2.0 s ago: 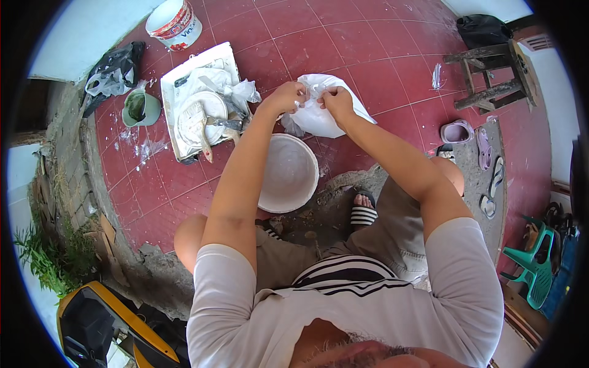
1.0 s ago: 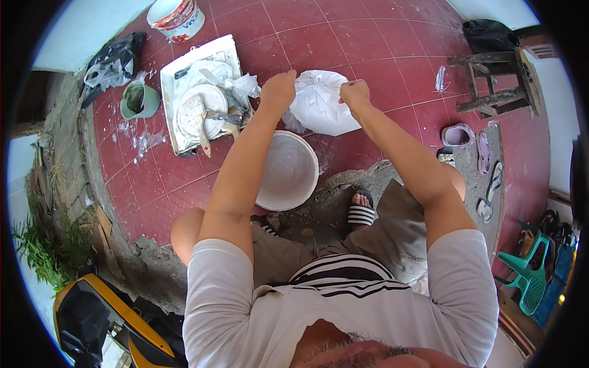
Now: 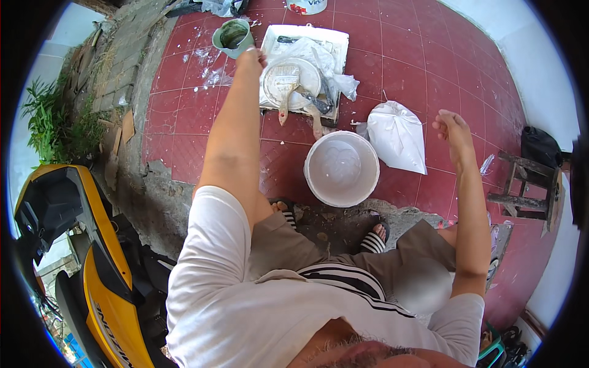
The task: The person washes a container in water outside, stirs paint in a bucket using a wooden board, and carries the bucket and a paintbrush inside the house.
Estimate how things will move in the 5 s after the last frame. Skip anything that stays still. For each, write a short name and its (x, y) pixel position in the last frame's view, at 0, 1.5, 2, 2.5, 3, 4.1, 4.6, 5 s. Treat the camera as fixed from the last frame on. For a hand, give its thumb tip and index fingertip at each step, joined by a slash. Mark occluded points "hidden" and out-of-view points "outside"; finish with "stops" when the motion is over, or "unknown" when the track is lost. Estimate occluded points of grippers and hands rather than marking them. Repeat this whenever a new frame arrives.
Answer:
green plastic water dipper: (233, 38) (181, 118) (147, 233) (78, 241) (38, 180) hidden hidden hidden
left hand: (252, 45)/(259, 49) (184, 130)/(189, 134) (164, 253)/(172, 260) (94, 262)/(106, 269) (43, 197)/(48, 202) unknown
right hand: (444, 113)/(440, 113) (423, 155)/(424, 151) (452, 166)/(451, 163) (362, 19)/(362, 22) (355, 19)/(362, 30) unknown

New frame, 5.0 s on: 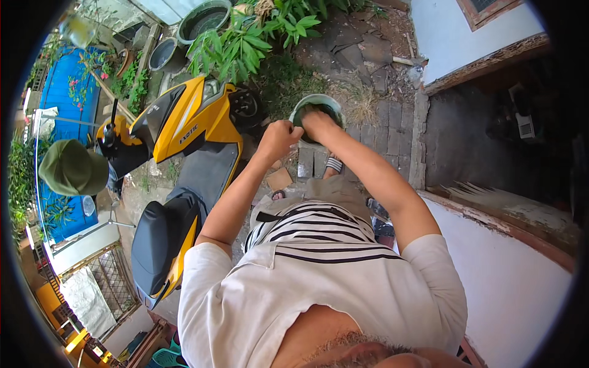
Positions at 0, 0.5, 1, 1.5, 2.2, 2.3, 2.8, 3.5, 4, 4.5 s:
green plastic water dipper: (317, 118) (343, 70) (355, 38) (332, 13) (300, 17) (299, 21) (286, 18) (289, 16) (292, 12) (299, 12)
left hand: (298, 129)/(288, 135) (327, 76)/(320, 86) (338, 39)/(328, 48) (316, 15)/(312, 24) (310, 34)/(308, 35) (311, 35)/(309, 36) (297, 37)/(293, 43) (297, 29)/(295, 34) (289, 2)/(290, 9) (284, 8)/(275, 15)
right hand: (307, 126)/(308, 126) (331, 80)/(332, 80) (360, 27)/(354, 24) (350, 12)/(357, 17) (319, 11)/(326, 15) (317, 13)/(323, 18) (305, 10)/(311, 16) (306, 6)/(313, 13) (308, 2)/(314, 8) outside/(321, 3)

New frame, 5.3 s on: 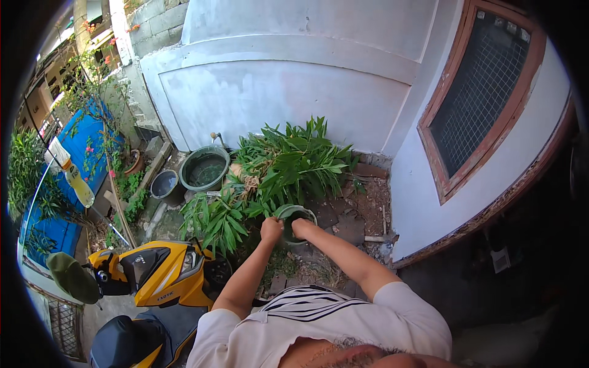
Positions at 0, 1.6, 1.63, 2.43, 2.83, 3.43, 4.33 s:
green plastic water dipper: (294, 224) (312, 220) (312, 220) (312, 214) (324, 213) (305, 218) (293, 218)
left hand: (281, 220)/(279, 223) (296, 217)/(293, 220) (296, 217)/(294, 219) (294, 211)/(290, 215) (291, 216)/(288, 219) (288, 216)/(285, 219) (282, 211)/(280, 215)
right hand: (296, 233)/(298, 232) (298, 227)/(303, 226) (299, 226)/(305, 225) (290, 203)/(289, 210) (296, 204)/(296, 211) (290, 217)/(297, 220) (292, 210)/(294, 201)

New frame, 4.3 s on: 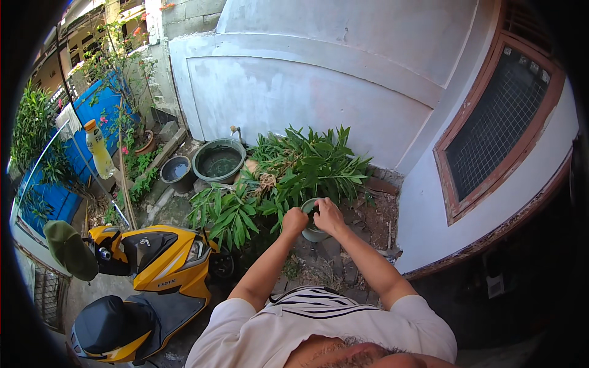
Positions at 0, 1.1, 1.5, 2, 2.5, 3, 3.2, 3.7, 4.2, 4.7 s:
green plastic water dipper: (315, 220) (288, 213) (282, 208) (286, 184) (269, 185) (256, 185) (240, 184) (219, 176) (217, 179) (225, 166)
left hand: (305, 212)/(301, 215) (292, 208)/(290, 206) (288, 216)/(287, 216) (289, 192)/(286, 194) (284, 183)/(281, 182) (252, 179)/(249, 180) (231, 177)/(226, 177) (216, 183)/(220, 190) (215, 184)/(219, 190) (249, 186)/(252, 191)
right hand: (316, 212)/(319, 204) (305, 210)/(310, 212) (298, 204)/(303, 208) (301, 182)/(305, 185) unknown

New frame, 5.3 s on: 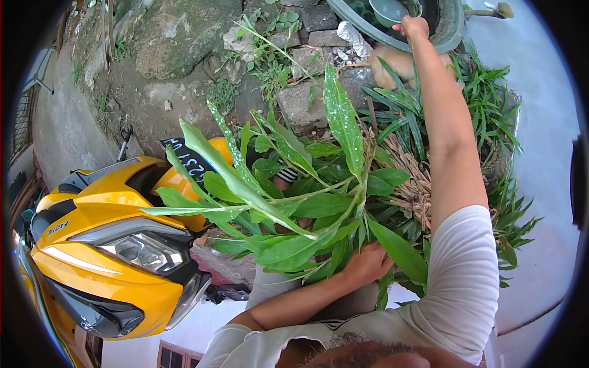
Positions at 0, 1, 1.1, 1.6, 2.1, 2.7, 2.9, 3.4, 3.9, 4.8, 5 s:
green plastic water dipper: (394, 9) (378, 12) (379, 13) (376, 14) (378, 15) (370, 12) (370, 7) (406, 54) (428, 222) (230, 363) (207, 359)
left hand: (391, 256)/(389, 250) (387, 244)/(383, 238) (387, 243)/(383, 238) (386, 243)/(382, 236) (379, 244)/(373, 236) (377, 248)/(379, 238) (382, 248)/(382, 243) (375, 280)/(366, 278) (213, 322)/(217, 320) (235, 326)/(236, 324) (250, 328)/(253, 328)
right hand: (404, 20)/(397, 26) (389, 14)/(397, 12) (388, 14)/(397, 13) (387, 17)/(394, 14) (386, 17)/(392, 17) (385, 12)/(377, 12) (399, 9)/(390, 10) (422, 87)/(417, 81) (440, 247)/(440, 225) outside/(257, 365) outside/(226, 364)

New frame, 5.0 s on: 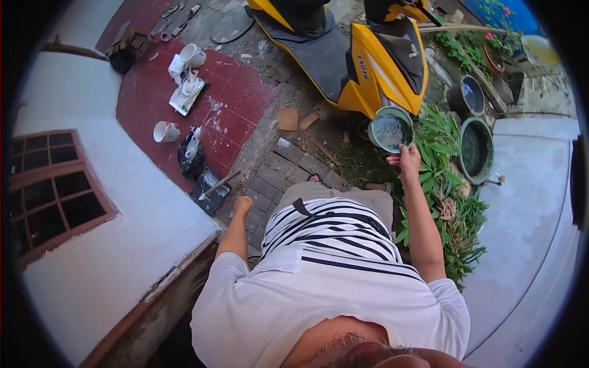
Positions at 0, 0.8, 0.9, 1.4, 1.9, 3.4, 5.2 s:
green plastic water dipper: (391, 130) (212, 91) (204, 85) (189, 62) (180, 44) (203, 64) (170, 77)
left hand: (251, 201)/(253, 204) (247, 229)/(250, 230) (247, 233)/(250, 234) (251, 204)/(256, 207) (229, 151)/(234, 153) (228, 93)/(231, 93) (188, 81)/(191, 81)
right hand: (402, 145)/(400, 144) (249, 86)/(249, 86) (236, 82)/(236, 83) (220, 59)/(220, 60) (214, 41)/(214, 42) (219, 62)/(220, 61) (259, 23)/(267, 24)

